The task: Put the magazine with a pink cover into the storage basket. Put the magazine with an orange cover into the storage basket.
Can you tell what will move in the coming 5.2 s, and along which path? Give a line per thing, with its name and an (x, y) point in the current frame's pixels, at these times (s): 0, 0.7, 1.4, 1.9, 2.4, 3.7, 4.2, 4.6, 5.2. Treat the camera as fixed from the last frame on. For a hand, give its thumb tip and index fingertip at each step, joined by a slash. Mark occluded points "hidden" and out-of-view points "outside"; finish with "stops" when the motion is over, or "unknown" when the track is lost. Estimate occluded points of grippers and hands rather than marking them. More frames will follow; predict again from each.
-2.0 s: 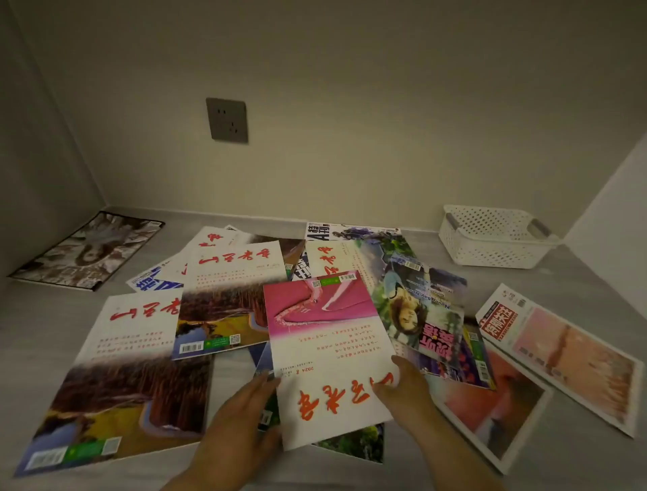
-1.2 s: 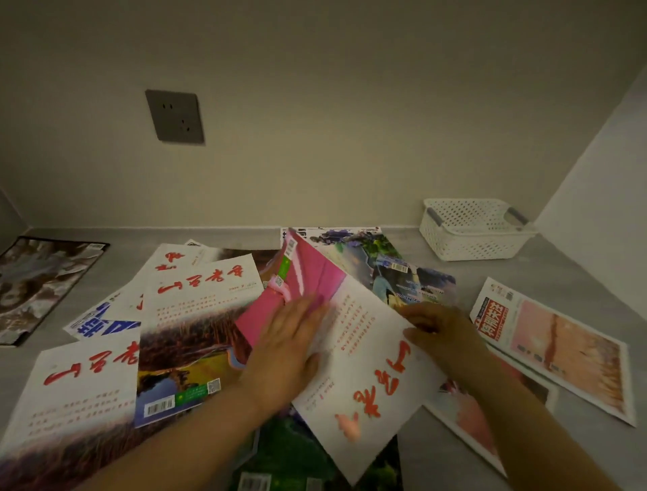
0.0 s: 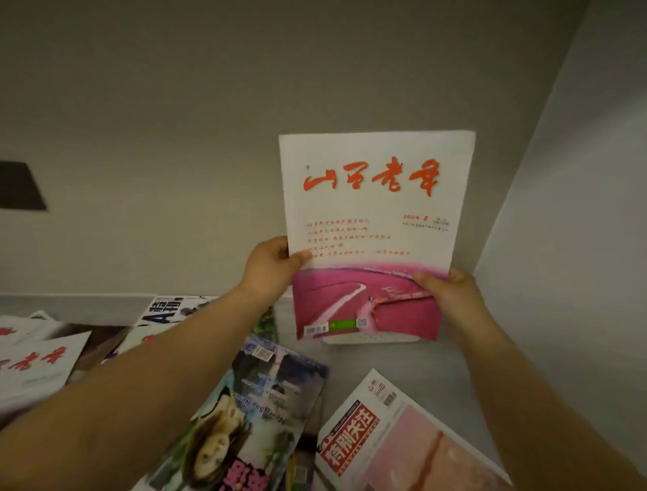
pink and white magazine: (372, 238) (377, 244) (372, 243) (376, 197) stops
orange cover magazine: (414, 456) (414, 456) (414, 456) (414, 456) outside (406, 222) (380, 241) (366, 257) (366, 256)
left hand: (307, 248)/(308, 241) (335, 255)/(329, 251) (330, 252)/(321, 251) (323, 394)/(332, 393) outside (357, 231)/(361, 225) (342, 247)/(342, 251) (332, 256)/(328, 264) (326, 254)/(323, 260)
right hand: (409, 274)/(408, 260) (401, 269)/(399, 258) (406, 261)/(421, 253) (445, 401)/(445, 385) (451, 458)/(460, 454) (436, 253)/(433, 246) (407, 265)/(405, 264) (395, 279)/(391, 275) (399, 266)/(413, 252)

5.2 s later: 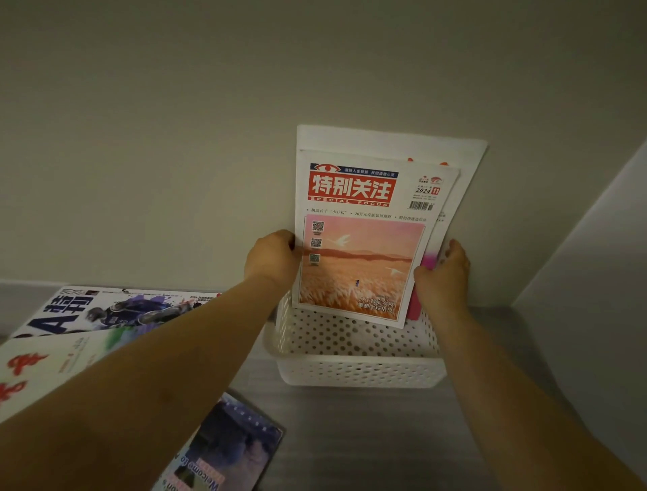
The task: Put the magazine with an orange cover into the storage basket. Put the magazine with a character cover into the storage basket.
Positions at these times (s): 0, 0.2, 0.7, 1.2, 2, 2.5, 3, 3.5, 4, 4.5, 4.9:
orange cover magazine: (366, 241) (364, 238) (360, 232) (363, 231) (384, 221) (384, 221) (384, 221) (384, 221) hidden hidden hidden
magazine with a woman on the cover: (227, 450) (227, 450) (227, 450) (227, 450) outside outside outside (310, 347) (361, 212) (360, 238) (364, 235)
left hand: (296, 240)/(295, 248) (295, 243)/(296, 248) (292, 243)/(294, 241) (281, 245)/(275, 234) outside outside outside (82, 357)/(98, 306) (263, 208)/(267, 195) (286, 227)/(292, 230) (290, 225)/(279, 209)
right hand: (417, 264)/(442, 241) (421, 260)/(427, 242) (431, 263)/(429, 239) (437, 266)/(439, 240) outside outside outside/(91, 420) (382, 332)/(365, 337) (436, 216)/(428, 204) (406, 261)/(399, 254) (415, 257)/(414, 252)

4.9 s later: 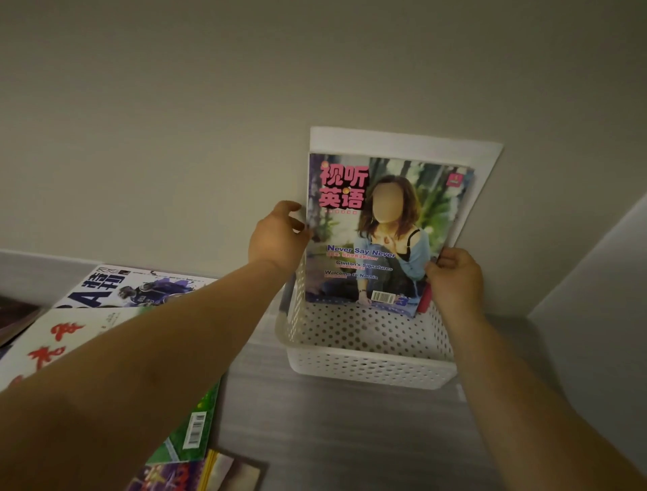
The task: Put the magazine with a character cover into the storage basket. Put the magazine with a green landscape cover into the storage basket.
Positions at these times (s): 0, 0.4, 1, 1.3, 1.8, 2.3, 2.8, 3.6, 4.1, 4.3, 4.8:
green landscape magazine: outside outside outside outside outside hidden outside (349, 204) (385, 217) (389, 215) (382, 235)
left hand: (307, 223)/(298, 206) (306, 221)/(306, 230) (229, 311)/(242, 303) outside outside outside outside (241, 192)/(254, 186) (311, 216)/(309, 214) (317, 217)/(315, 215) (307, 233)/(307, 229)
right hand: (429, 261)/(428, 256) (429, 262)/(435, 251) (396, 357)/(392, 332) outside outside outside outside (499, 194)/(486, 156) (467, 235)/(461, 211) (468, 226)/(462, 208) (458, 235)/(458, 229)

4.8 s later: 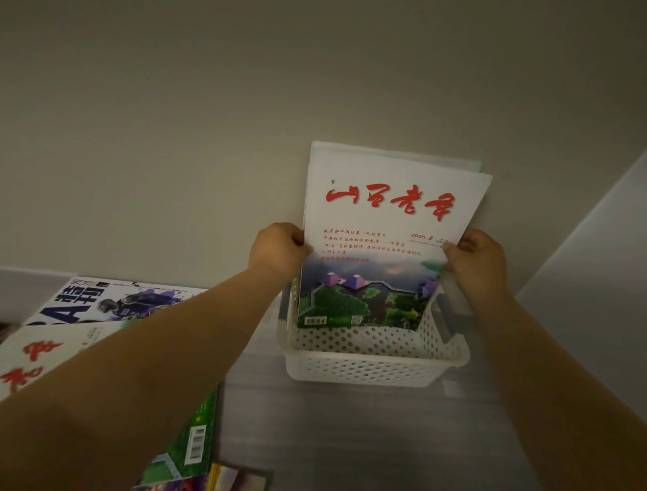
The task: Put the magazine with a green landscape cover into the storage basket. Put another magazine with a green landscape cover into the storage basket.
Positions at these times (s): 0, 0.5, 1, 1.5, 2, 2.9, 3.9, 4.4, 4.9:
green landscape magazine: (182, 445) (182, 445) (182, 445) (182, 445) (182, 445) (76, 412) outside (411, 244) (395, 231)
left hand: (304, 241)/(303, 237) (304, 233)/(296, 223) (299, 245)/(300, 244) (268, 270)/(258, 254) outside outside unknown
right hand: (444, 242)/(443, 237) (447, 234)/(452, 225) (443, 255)/(438, 251) (449, 273)/(458, 253) outside/(198, 477) outside/(183, 488) (246, 430)/(216, 415) (524, 233)/(515, 226) (454, 235)/(447, 221)

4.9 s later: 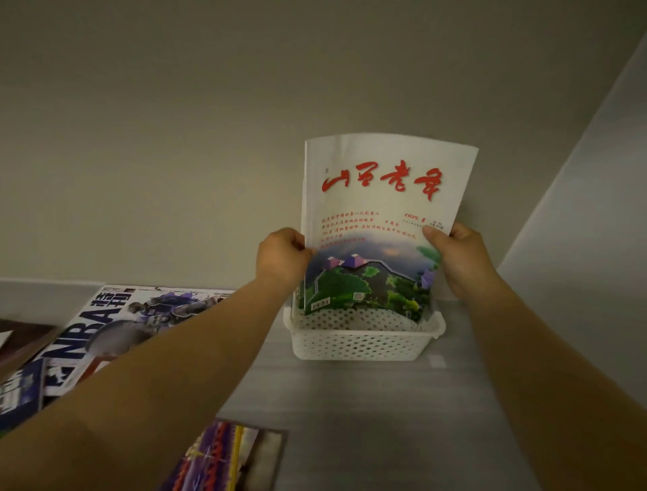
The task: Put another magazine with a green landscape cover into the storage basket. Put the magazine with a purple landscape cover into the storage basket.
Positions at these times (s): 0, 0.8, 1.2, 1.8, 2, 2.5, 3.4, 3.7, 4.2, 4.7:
green landscape magazine: (376, 228) (367, 236) (362, 235) (363, 234) (364, 242) (364, 242) (364, 242) (364, 242) hidden hidden
purple landscape magazine: (207, 458) (207, 458) (207, 458) (207, 458) (207, 458) (187, 479) (192, 433) (269, 370) (351, 220) (376, 238)
left hand: (310, 246)/(306, 244) (303, 251)/(299, 246) (303, 247)/(297, 248) (288, 264)/(276, 248) (205, 338)/(214, 320) outside outside (1, 447)/(52, 397) (236, 194)/(247, 175) (309, 214)/(311, 206)
right hand: (421, 228)/(416, 217) (415, 249)/(419, 237) (407, 253)/(413, 247) (405, 262)/(426, 246) (365, 321)/(380, 292) outside/(224, 472) outside/(227, 453) (283, 397)/(278, 387) (414, 256)/(407, 238) (421, 267)/(417, 261)

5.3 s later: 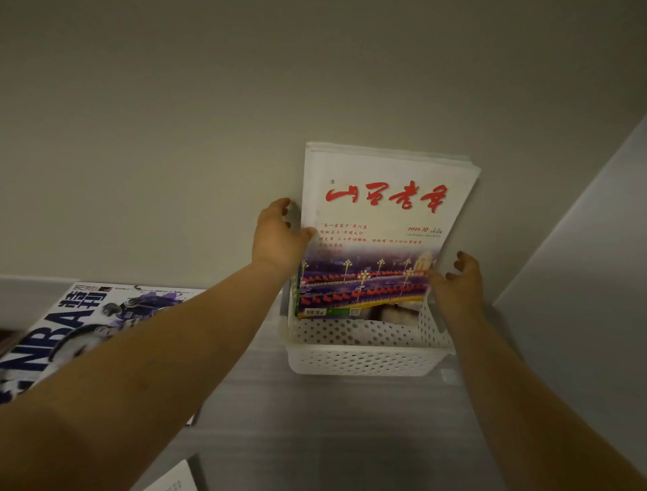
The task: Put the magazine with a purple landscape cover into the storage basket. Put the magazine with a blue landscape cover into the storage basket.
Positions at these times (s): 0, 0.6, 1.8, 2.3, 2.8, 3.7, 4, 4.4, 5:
purple landscape magazine: (376, 238) (371, 235) (387, 167) stops
blue and red sky magazine: (175, 480) (175, 480) outside outside (281, 388) (370, 251) (370, 257) (366, 250) (369, 247)
left hand: (309, 223)/(289, 199) (303, 234)/(299, 237) outside outside outside/(80, 490) (301, 247)/(301, 253) (304, 248)/(295, 239) (309, 246)/(308, 235) (312, 246)/(312, 231)
right hand: (429, 266)/(451, 251) (404, 268)/(414, 243) outside outside outside/(318, 477) (421, 266)/(418, 255) (420, 269)/(422, 257) (407, 273)/(419, 248) (390, 274)/(412, 245)

